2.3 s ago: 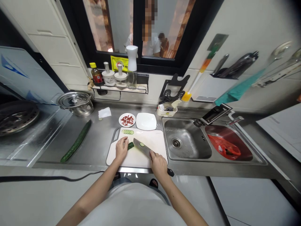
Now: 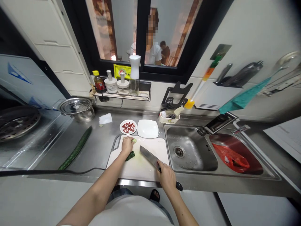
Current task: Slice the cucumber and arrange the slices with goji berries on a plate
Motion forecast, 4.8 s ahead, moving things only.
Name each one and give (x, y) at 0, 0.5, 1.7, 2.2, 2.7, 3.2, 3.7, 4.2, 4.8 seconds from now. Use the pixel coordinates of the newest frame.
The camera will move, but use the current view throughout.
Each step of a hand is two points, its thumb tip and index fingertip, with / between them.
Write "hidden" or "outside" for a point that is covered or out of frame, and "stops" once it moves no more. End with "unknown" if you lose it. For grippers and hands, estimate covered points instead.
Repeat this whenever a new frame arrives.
kitchen knife with black handle: (155, 162) (155, 162) (148, 161) (143, 161) (139, 161) stops
left hand: (134, 140)/(134, 140) (134, 140)/(134, 141) (129, 152)/(130, 152) (132, 155)/(133, 152) stops
right hand: (160, 169)/(158, 160) (160, 169)/(158, 160) (152, 166)/(150, 164) (146, 164)/(146, 167) (142, 164)/(142, 165) (142, 164)/(141, 165) (144, 169)/(142, 169) (143, 167)/(141, 167) (142, 167)/(141, 167)

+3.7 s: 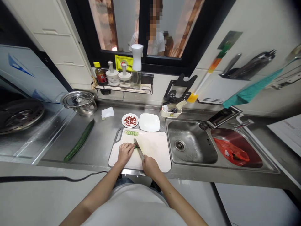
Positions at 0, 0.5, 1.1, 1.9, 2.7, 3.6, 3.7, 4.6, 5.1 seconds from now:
right hand: (145, 160)/(144, 160) (145, 158)/(143, 158) (144, 159)/(143, 158) (144, 158)/(142, 158) (142, 155)/(141, 155) (145, 161)/(143, 161) (145, 161)/(143, 160) (146, 163)/(144, 163) (142, 156)/(141, 155)

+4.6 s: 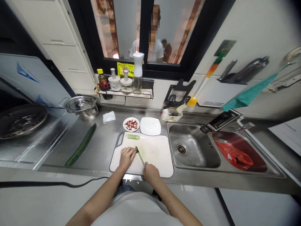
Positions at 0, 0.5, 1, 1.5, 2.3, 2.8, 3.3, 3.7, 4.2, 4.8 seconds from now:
kitchen knife with black handle: (142, 161) (140, 156) (141, 159) (144, 165) (147, 168) (150, 161) (152, 158) (153, 158) (159, 160) (159, 159)
thin cucumber slice: hidden hidden hidden hidden hidden hidden (147, 149) (146, 149) (142, 142) (139, 138)
left hand: (135, 151)/(137, 149) (135, 151)/(137, 149) (135, 151)/(137, 149) (135, 151)/(137, 149) (135, 151)/(136, 149) (135, 151)/(136, 148) (132, 145)/(133, 142) (147, 148)/(147, 147) (141, 142)/(141, 141) (137, 137)/(138, 136)
right hand: (147, 168)/(145, 167) (144, 160)/(142, 160) (146, 165)/(144, 164) (149, 171)/(147, 170) (153, 175)/(150, 175) (155, 166)/(154, 166) (156, 164)/(156, 157) (157, 163)/(156, 154) (165, 167)/(164, 159) (163, 167)/(162, 159)

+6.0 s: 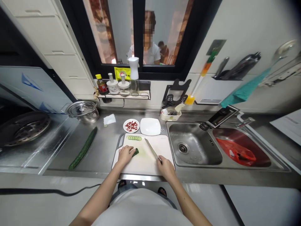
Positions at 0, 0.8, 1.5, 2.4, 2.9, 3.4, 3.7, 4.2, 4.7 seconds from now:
kitchen knife with black handle: (156, 156) (146, 157) (145, 157) (144, 157) (143, 156) (142, 154) (140, 152) (142, 155) (142, 154)
left hand: (135, 149)/(134, 149) (137, 154)/(138, 151) stops
right hand: (159, 159)/(157, 160) (149, 160)/(149, 162) (149, 162)/(148, 163) (149, 162)/(147, 162) (147, 160)/(146, 161) (146, 158)/(144, 158) stops

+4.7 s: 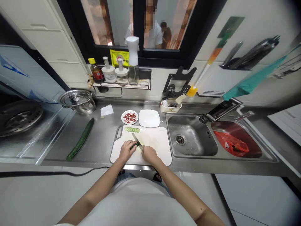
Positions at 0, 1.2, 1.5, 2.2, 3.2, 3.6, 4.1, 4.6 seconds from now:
kitchen knife with black handle: (141, 146) (138, 143) (141, 149) (138, 143) (147, 157) (152, 151) (150, 152) (146, 153)
thin cucumber slice: hidden hidden hidden hidden hidden (150, 147) (146, 146) (139, 144)
right hand: (144, 150)/(143, 150) (141, 147)/(140, 147) (145, 153)/(144, 153) (142, 148)/(140, 147) (152, 162)/(151, 163) (158, 158)/(156, 149) (156, 157)/(152, 148) (151, 156)/(147, 150)

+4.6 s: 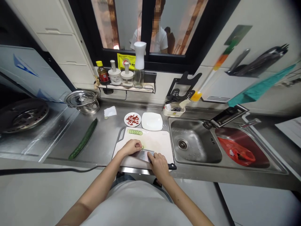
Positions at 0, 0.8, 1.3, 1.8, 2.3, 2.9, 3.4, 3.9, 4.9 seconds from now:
kitchen knife with black handle: (148, 156) (151, 152) (152, 150) (150, 151) (145, 151) (145, 152) (146, 156) (146, 155) (144, 152)
thin cucumber slice: (142, 147) (107, 119) stops
left hand: (141, 149)/(142, 149) (109, 121)/(107, 121) (113, 124)/(113, 122) (135, 144)/(136, 144) (137, 149)/(139, 146) stops
right hand: (153, 160)/(149, 154) (156, 157)/(154, 151) (157, 155)/(156, 154) (151, 154)/(152, 156) (148, 155)/(148, 157) (149, 156)/(148, 157) (151, 161)/(150, 162) (151, 161)/(150, 161) (148, 157)/(147, 157)

